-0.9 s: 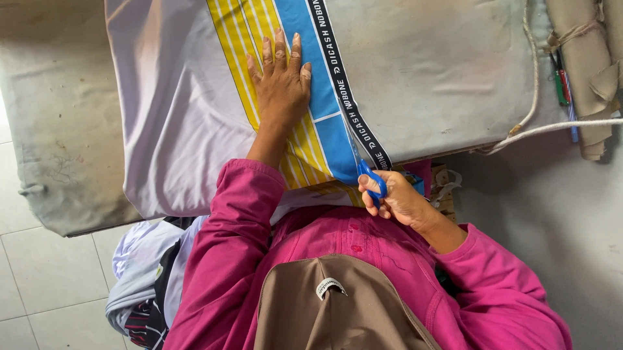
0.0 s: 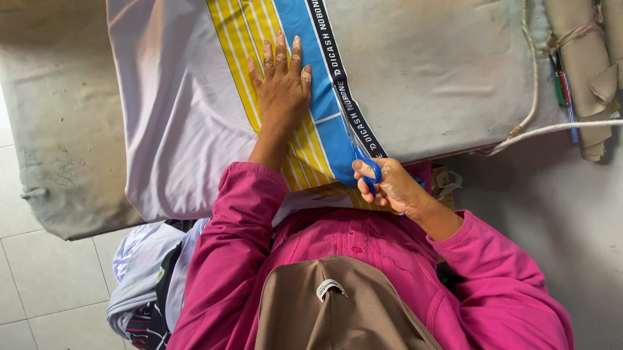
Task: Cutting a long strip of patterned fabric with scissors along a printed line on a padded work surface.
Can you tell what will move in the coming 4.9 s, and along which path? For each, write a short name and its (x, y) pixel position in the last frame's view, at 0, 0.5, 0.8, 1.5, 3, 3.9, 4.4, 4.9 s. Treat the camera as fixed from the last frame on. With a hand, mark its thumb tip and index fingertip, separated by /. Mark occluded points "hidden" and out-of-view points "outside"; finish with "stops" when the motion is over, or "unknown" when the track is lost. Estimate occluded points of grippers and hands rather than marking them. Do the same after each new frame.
blue-handled scissors: (362, 160) (357, 145) (359, 147) (355, 135) (347, 113) (340, 100) (339, 90) (337, 82)
right hand: (355, 163)/(359, 176) (351, 145)/(353, 164) (350, 152)/(354, 165) (345, 139)/(350, 152) (332, 114)/(339, 129) (325, 98)/(333, 114) (321, 84)/(328, 105) (319, 80)/(327, 96)

